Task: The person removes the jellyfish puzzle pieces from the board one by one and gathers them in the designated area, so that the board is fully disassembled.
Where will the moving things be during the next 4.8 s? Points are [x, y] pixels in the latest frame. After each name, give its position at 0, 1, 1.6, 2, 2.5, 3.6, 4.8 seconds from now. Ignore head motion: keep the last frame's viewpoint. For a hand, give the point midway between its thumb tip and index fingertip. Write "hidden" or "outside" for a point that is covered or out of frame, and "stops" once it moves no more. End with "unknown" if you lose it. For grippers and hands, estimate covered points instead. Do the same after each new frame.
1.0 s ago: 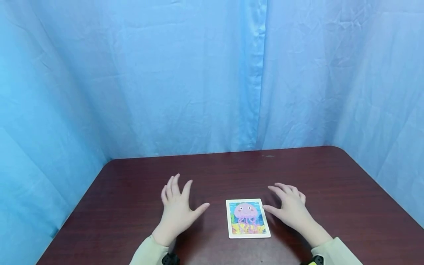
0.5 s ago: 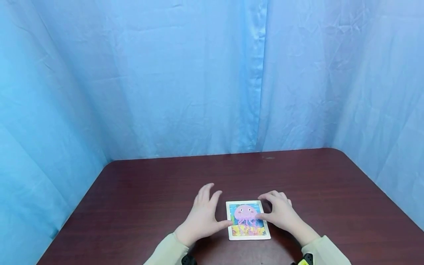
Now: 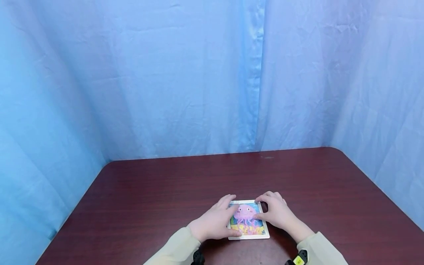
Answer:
left hand: [243, 218] [248, 224] [248, 225] unknown
right hand: [257, 209] [257, 209] [258, 209] [259, 208] [258, 208] [256, 208] [260, 200]

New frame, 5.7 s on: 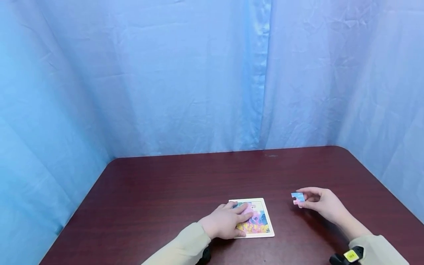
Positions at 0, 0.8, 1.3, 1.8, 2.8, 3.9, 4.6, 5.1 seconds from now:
blue and pink corner puzzle piece: [298, 199] [310, 201] [313, 203] [312, 203] [311, 203] hidden [312, 204] [312, 204]
right hand: [298, 196] [310, 200] [312, 201] [312, 201] [312, 202] [287, 202] [261, 208] [256, 206]

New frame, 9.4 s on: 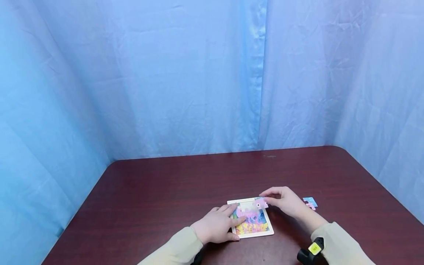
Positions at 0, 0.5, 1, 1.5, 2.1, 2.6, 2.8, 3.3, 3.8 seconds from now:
pink puzzle piece with jellyfish eyes: [261, 203] [277, 199] [293, 195] [297, 203] stops
right hand: [264, 197] [279, 193] [294, 191] [300, 198] [302, 202] [300, 201] [300, 202] [299, 202] [290, 200]

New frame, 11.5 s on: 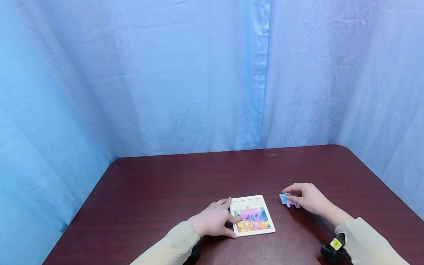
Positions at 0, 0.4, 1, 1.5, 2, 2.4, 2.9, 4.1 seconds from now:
right hand: [286, 195] [288, 198] [286, 202] [286, 201] [287, 202] [284, 199] [278, 201] [261, 210]

